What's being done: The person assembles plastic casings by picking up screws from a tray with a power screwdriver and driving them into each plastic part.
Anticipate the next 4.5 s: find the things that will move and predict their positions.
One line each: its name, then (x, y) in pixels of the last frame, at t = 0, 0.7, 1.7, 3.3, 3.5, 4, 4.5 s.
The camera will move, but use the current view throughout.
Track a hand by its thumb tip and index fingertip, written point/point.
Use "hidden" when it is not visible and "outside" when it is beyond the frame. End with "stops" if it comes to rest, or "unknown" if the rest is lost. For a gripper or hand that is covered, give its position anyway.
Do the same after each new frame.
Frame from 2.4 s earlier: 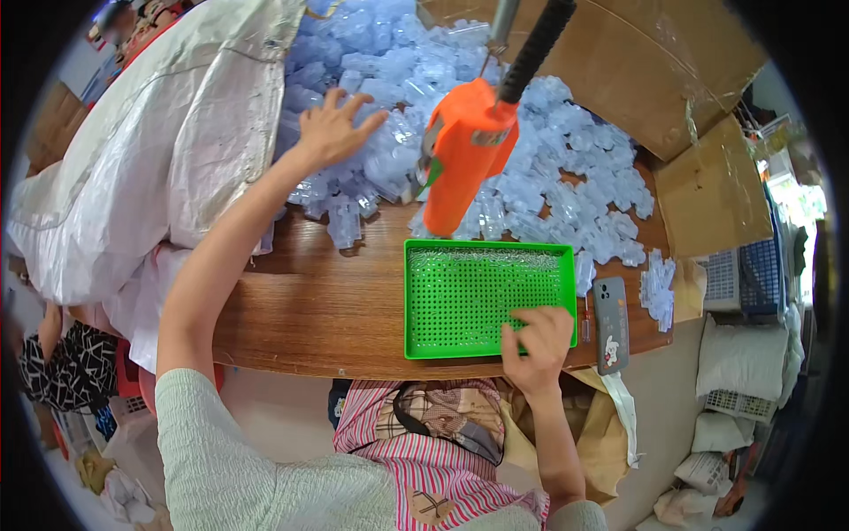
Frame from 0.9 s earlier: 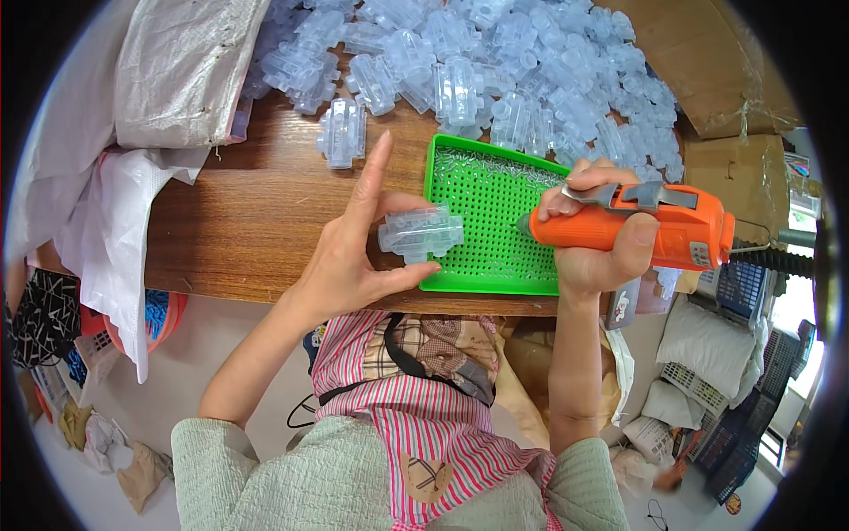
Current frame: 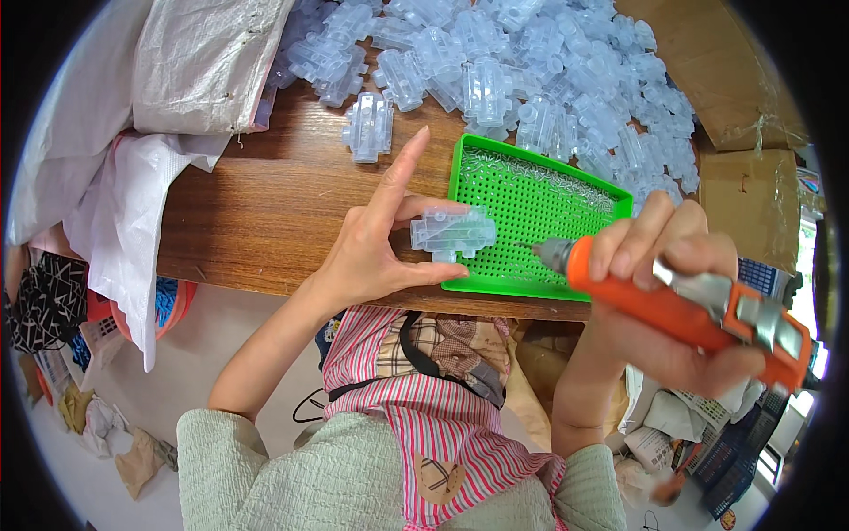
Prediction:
orange power screwdriver: (677, 308) (631, 330) (644, 324) (607, 308) (600, 301) (640, 327) (658, 292)
left hand: (458, 272)/(414, 131) (456, 270)/(443, 166) (460, 260)/(449, 168) (462, 259)/(447, 176) stops
right hand: (756, 390)/(681, 255) (634, 448)/(523, 273) (689, 415)/(589, 280) (540, 287)/(529, 276) (530, 286)/(521, 271) (683, 421)/(585, 286) (716, 398)/(613, 233)

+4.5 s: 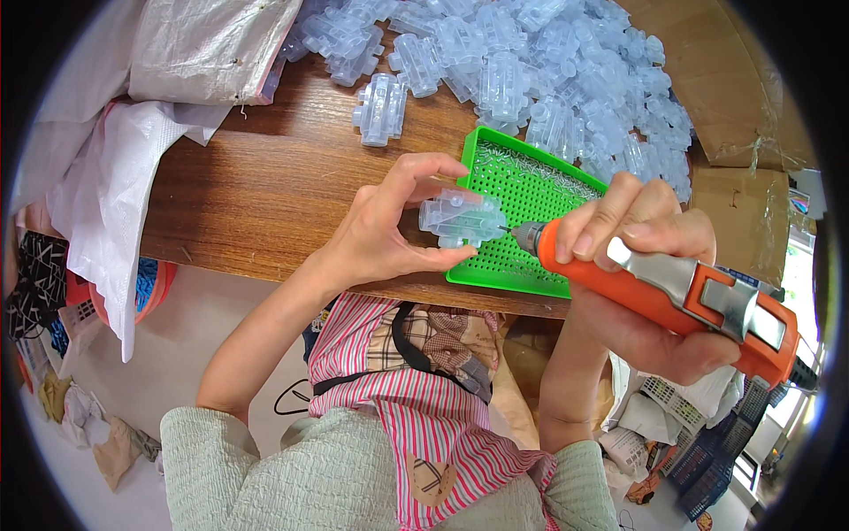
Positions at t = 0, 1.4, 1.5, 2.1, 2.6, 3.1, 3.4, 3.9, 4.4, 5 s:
orange power screwdriver: (670, 295) (580, 309) (578, 309) (631, 303) (608, 334) (729, 202) hidden hidden hidden hidden
green perforated screw tray: (531, 215) (531, 215) (531, 215) (531, 215) (531, 215) (531, 215) (531, 215) (531, 215) (555, 229) (547, 240)
translucent plastic casing: (462, 219) (465, 223) (463, 222) (454, 222) (450, 225) (495, 213) (552, 265) hidden hidden hidden
left hand: (466, 252)/(461, 169) (463, 258)/(461, 167) (463, 259)/(461, 167) (470, 260)/(467, 168) (468, 267)/(480, 175) (487, 251)/(497, 136) (523, 312)/(566, 183) (504, 200)/(543, 155) (496, 149)/(512, 114) (461, 170)/(452, 147)
right hand: (721, 393)/(644, 237) (538, 306)/(544, 292) (558, 319)/(560, 299) (686, 377)/(579, 177) (564, 292)/(489, 185) (643, 175)/(639, 121) (561, 275)/(553, 223) (543, 367)/(552, 361) (588, 231)/(603, 218) (606, 241)/(615, 240)

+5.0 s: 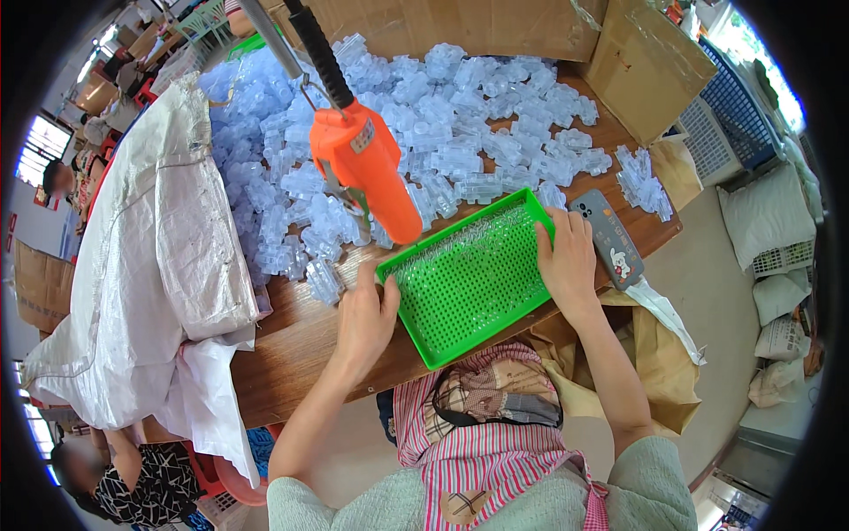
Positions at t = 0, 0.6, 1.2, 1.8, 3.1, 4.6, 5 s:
orange power screwdriver: (366, 173) (366, 173) (366, 173) (366, 173) (494, 175) (486, 240) (467, 240)
green perforated screw tray: (471, 276) (452, 311) (451, 326) (481, 301) (450, 293) stops
translucent plastic casing: (325, 281) (325, 281) (325, 281) (325, 281) (389, 308) (405, 304) (402, 305)
left hand: (391, 279)/(379, 268) (365, 348)/(347, 332) (423, 293)/(401, 294) (429, 301)/(419, 318) (384, 267)/(364, 267) (419, 326)/(389, 265) (418, 321)/(384, 266)
right hand: (544, 225)/(551, 216) (539, 251)/(541, 252) (499, 249)/(505, 247) (532, 282)/(526, 268) (406, 191)/(406, 209) (481, 222)/(403, 232) (365, 274)/(369, 259)

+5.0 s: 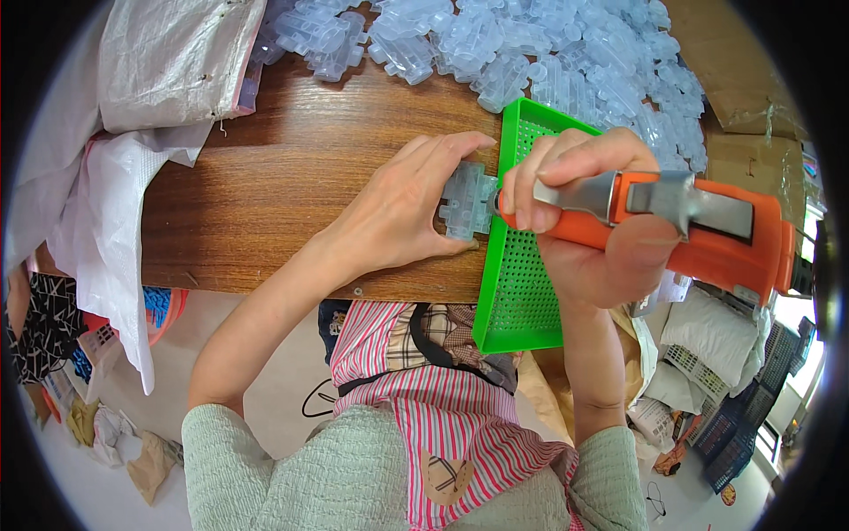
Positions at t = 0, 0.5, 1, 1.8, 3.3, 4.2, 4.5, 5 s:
orange power screwdriver: (650, 223) (683, 226) (660, 222) (646, 291) (660, 195) (649, 247) (662, 243) (656, 219)
left hand: (464, 229)/(483, 140) (466, 234)/(485, 148) (461, 234)/(489, 142) (473, 235)/(495, 142) (450, 220)/(461, 178) (451, 223)/(459, 194) (438, 215)/(467, 191) (436, 194)/(410, 202)
right hand: (661, 227)/(541, 140) (758, 252)/(608, 162) (698, 230)/(598, 170) (733, 366)/(594, 222) (694, 194)/(601, 144) (659, 276)/(552, 169) (672, 250)/(551, 157) (686, 231)/(589, 157)

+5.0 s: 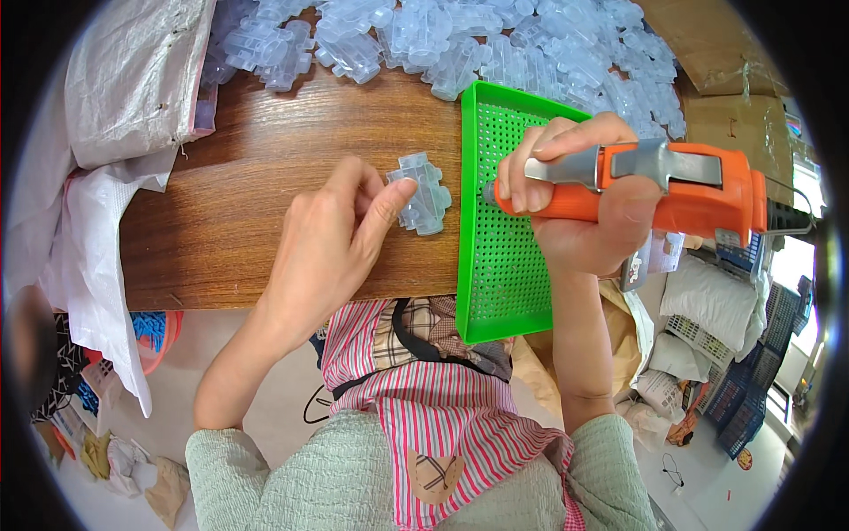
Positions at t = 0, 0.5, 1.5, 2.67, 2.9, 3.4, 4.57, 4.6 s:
orange power screwdriver: (626, 186) (665, 237) (667, 167) (639, 186) (636, 192) (686, 292) (632, 311) (634, 308)
translucent plastic casing: (419, 194) (427, 192) (386, 185) (303, 168) stops
translucent plastic casing: hidden hidden hidden (435, 217) (438, 218) (434, 176) (430, 232) (431, 232)
left hand: (397, 189)/(374, 199) (421, 186)/(412, 211) (386, 178)/(370, 203) (428, 208)/(404, 231) (427, 207)/(409, 230) (420, 215)/(397, 217) (402, 253)/(427, 221) (403, 253)/(427, 220)
right hand: (655, 193)/(542, 129) (642, 203)/(527, 128) (754, 276)/(558, 70) (710, 216)/(546, 134) (734, 264)/(571, 138) (746, 448)/(682, 245) (710, 443)/(583, 267) (707, 443)/(580, 269)

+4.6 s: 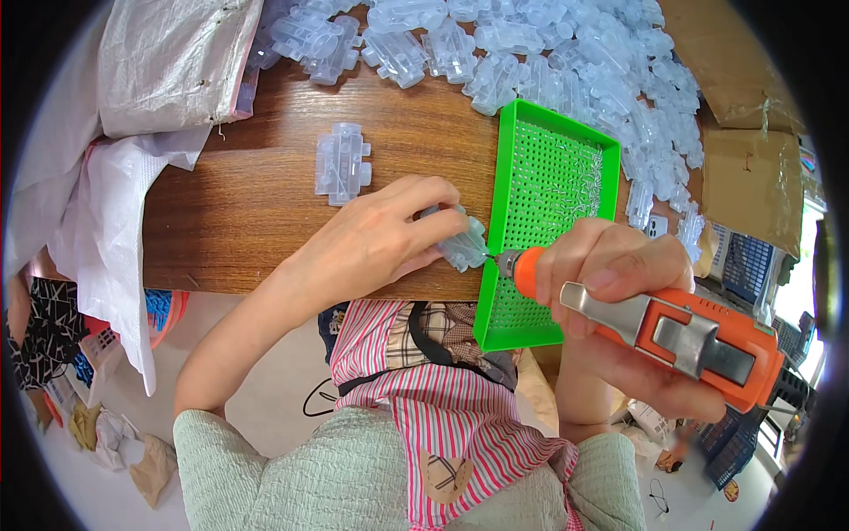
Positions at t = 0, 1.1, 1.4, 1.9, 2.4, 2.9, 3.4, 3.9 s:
orange power screwdriver: (650, 323) (675, 232) (661, 230) (674, 307) (598, 278) (713, 269) (654, 224) (672, 262)
translucent plastic casing: (459, 239) (452, 215) (453, 215) (455, 218) (453, 216) (453, 229) (444, 223) (454, 220)
left hand: (430, 256)/(456, 227) (440, 238)/(451, 177) (440, 234)/(449, 172) (443, 237)/(451, 173) (441, 239)/(450, 170) (412, 235)/(472, 185) (434, 234)/(404, 253) (441, 219)/(421, 239)
right hand: (706, 449)/(607, 284) (739, 318)/(640, 188) (725, 305)/(618, 186) (751, 367)/(659, 220) (622, 359)/(482, 218) (787, 370)/(697, 211) (730, 282)/(606, 177) (739, 344)/(634, 187)

